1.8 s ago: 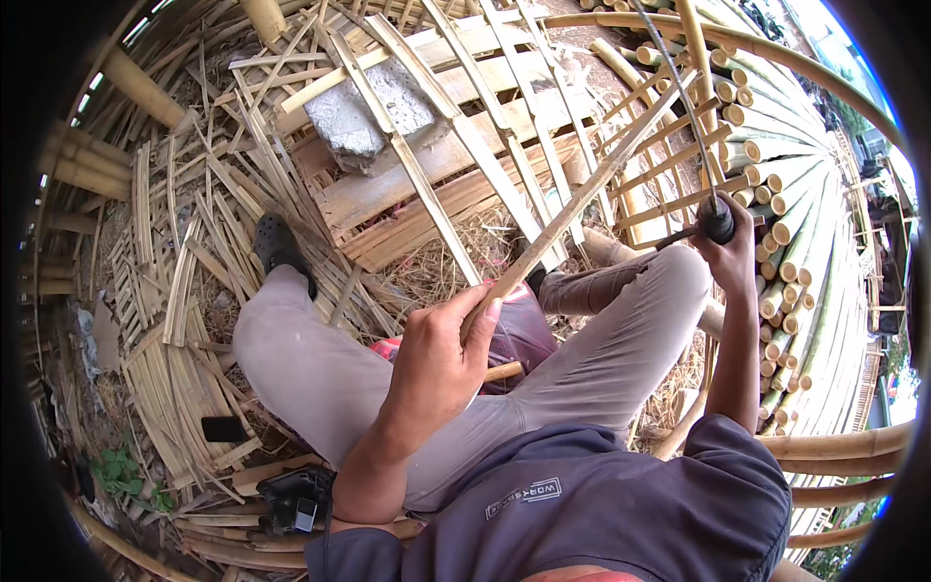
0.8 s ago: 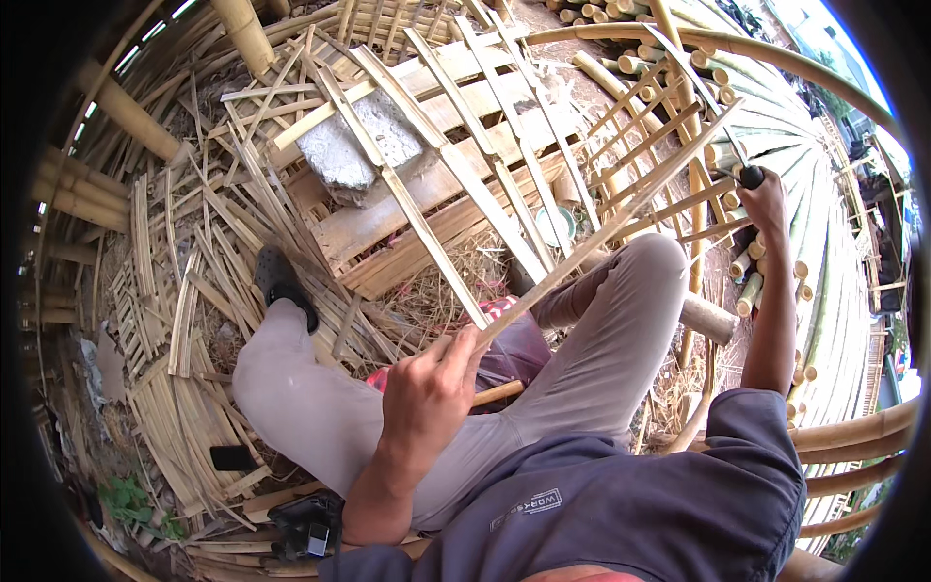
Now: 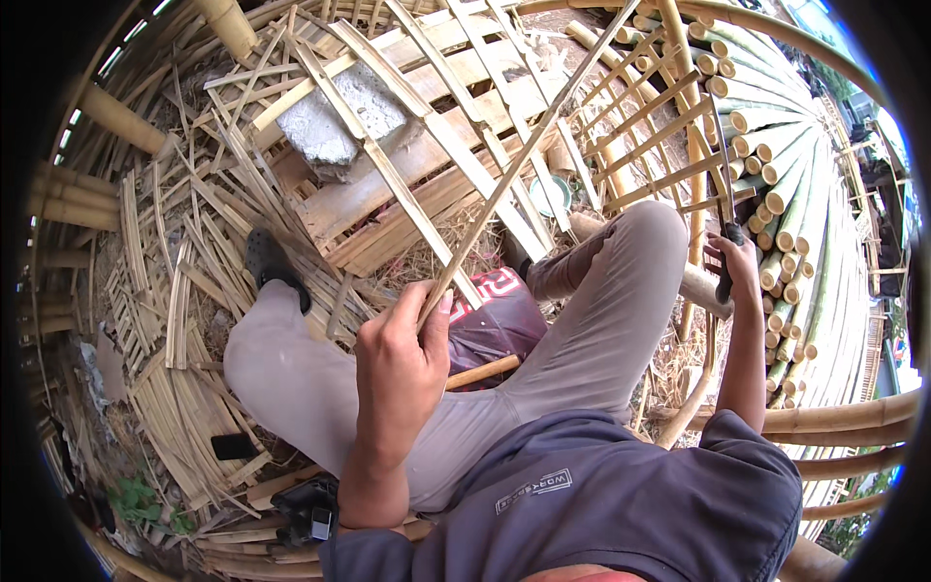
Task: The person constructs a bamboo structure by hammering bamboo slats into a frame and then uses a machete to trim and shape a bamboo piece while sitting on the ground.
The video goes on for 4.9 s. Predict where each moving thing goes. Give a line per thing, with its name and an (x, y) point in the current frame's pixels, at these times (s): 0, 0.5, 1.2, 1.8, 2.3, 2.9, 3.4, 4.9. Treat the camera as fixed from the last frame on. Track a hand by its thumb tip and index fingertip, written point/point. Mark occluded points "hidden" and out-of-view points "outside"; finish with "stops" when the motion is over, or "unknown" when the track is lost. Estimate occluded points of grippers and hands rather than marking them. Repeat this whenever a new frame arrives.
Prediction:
machete with black handle: (723, 175) (710, 96) (500, 135) (487, 180) (502, 171) (508, 184) (547, 93) (749, 134)
long bamboo slat: (524, 153) (554, 170) (550, 180) (545, 213) (551, 213) (548, 213) (564, 208) (581, 234)
left hand: (448, 296)/(439, 298) (467, 300)/(445, 310) (484, 354)/(470, 363) (483, 384)/(477, 389) (491, 386)/(485, 391) (484, 375)/(476, 383) (495, 376)/(487, 382) (496, 371)/(477, 371)
right hand: (715, 238)/(714, 232) (696, 207)/(708, 205) (637, 198)/(632, 172) (622, 220)/(618, 198) (634, 199)/(628, 181) (623, 213)/(619, 184) (658, 153)/(655, 141) (760, 207)/(767, 206)

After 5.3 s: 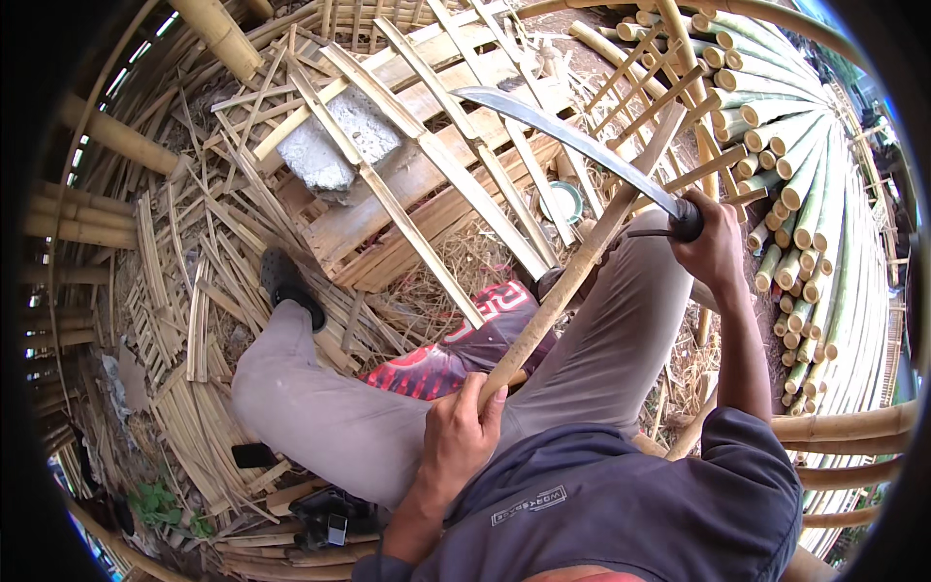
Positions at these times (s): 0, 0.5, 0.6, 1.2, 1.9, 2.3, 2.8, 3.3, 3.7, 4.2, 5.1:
machete with black handle: (589, 148) (645, 106) (652, 116) (560, 186) (694, 76) (775, 124) (622, 136) (468, 174) (451, 170) (706, 65) (500, 180)
long bamboo slat: (591, 250) (620, 271) (625, 278) (618, 251) (629, 272) (595, 245) (576, 231) (539, 219) (520, 211) (578, 233) (555, 224)
left hand: (502, 390)/(487, 387) (510, 410)/(500, 405) (514, 414)/(509, 408) (518, 404)/(516, 398) (510, 416)/(506, 411) (494, 406)/(495, 416) (498, 388)/(515, 386) (495, 382)/(481, 383) (476, 380)/(460, 376) (500, 411)/(492, 403) (506, 382)/(500, 388)
right hand: (677, 225)/(680, 206) (710, 214)/(713, 194) (718, 216)/(723, 196) (688, 244)/(686, 225) (761, 176)/(764, 165) (785, 211)/(791, 212) (661, 238)/(674, 221) (607, 242)/(615, 216) (615, 205)/(618, 183) (740, 144)/(748, 146) (642, 253)/(638, 232)

